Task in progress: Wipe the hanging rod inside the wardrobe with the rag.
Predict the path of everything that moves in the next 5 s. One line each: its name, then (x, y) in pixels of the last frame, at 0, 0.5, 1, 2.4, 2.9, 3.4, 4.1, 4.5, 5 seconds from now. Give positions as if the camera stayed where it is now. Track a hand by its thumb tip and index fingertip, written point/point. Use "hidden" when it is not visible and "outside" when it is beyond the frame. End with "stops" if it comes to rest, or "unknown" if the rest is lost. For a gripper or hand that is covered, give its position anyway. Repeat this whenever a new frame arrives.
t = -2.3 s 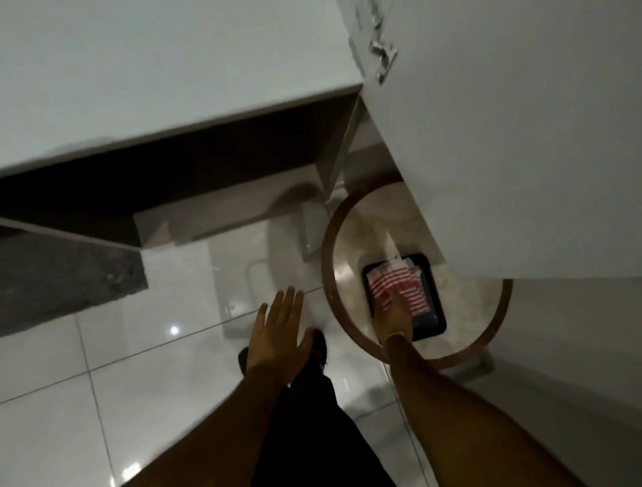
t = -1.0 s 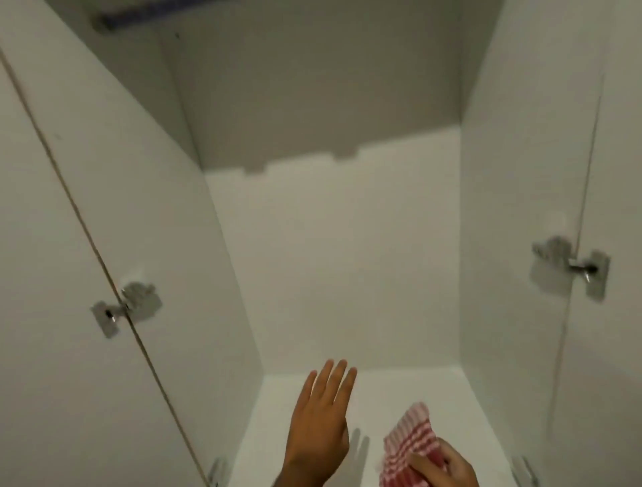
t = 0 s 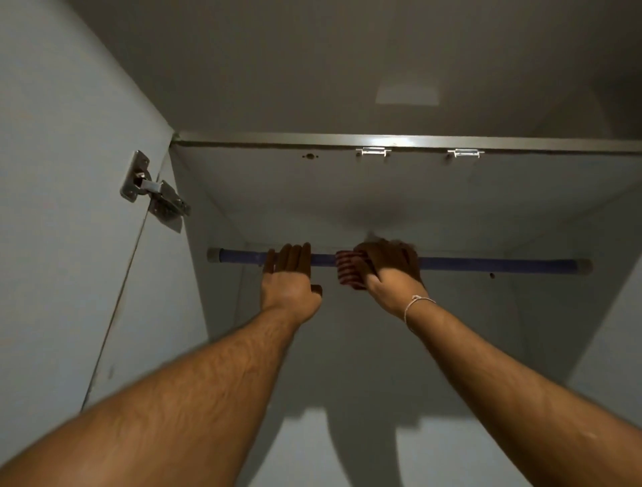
red and white checked rag: (353, 268) (317, 268) (411, 271) (325, 260) (272, 258) (379, 267) (542, 274) (549, 292) (477, 398)
left hand: (315, 280)/(302, 237) (295, 281)/(302, 253) (294, 281)/(300, 258) (242, 263)/(227, 233) (242, 260)/(234, 224) (285, 274)/(278, 240) (344, 291)/(337, 256) (347, 288)/(340, 251) (345, 423)/(345, 371)
right hand: (356, 263)/(359, 252) (312, 271)/(318, 258) (409, 276)/(409, 253) (292, 285)/(292, 250) (232, 268)/(231, 243) (367, 285)/(363, 246) (557, 298)/(533, 258) (544, 334)/(544, 282) (486, 403)/(471, 392)

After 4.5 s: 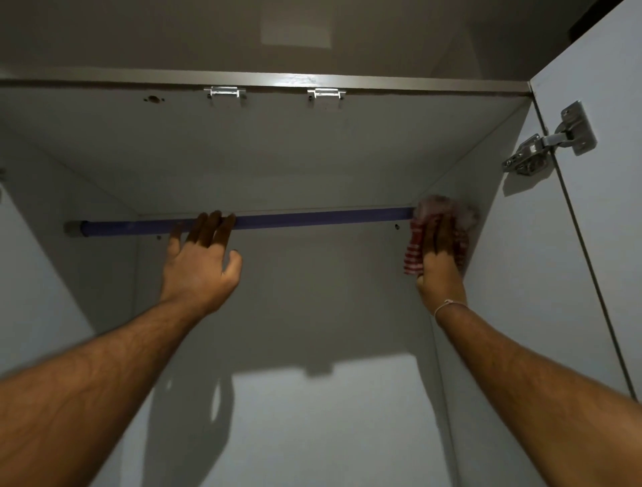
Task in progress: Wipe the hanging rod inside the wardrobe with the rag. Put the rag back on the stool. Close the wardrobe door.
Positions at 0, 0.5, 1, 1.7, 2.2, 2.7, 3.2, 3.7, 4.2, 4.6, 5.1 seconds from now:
red and white checked rag: (437, 236) (381, 338) outside hidden hidden hidden hidden hidden hidden hidden hidden
left hand: (233, 251)/(227, 213) (241, 384)/(244, 334) outside unknown
right hand: (430, 274)/(429, 227) (384, 341)/(374, 334) outside unknown

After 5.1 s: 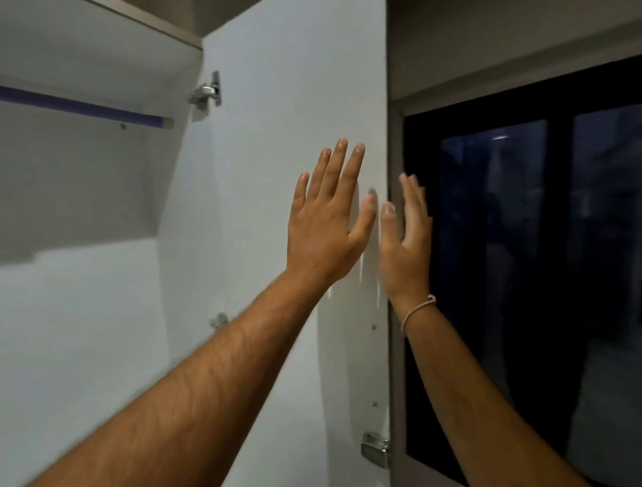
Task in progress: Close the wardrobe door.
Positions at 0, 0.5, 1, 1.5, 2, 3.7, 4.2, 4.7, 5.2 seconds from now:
wardrobe door with handle and keyhole: (286, 231) (281, 239) (140, 230) (67, 254) (1, 298) stops
left hand: (371, 194)/(354, 146) (384, 195)/(352, 141) (174, 166)/(140, 123) outside outside outside outside outside outside
right hand: (387, 203)/(400, 175) (382, 227)/(371, 223) (159, 286)/(183, 224) outside outside outside outside outside outside

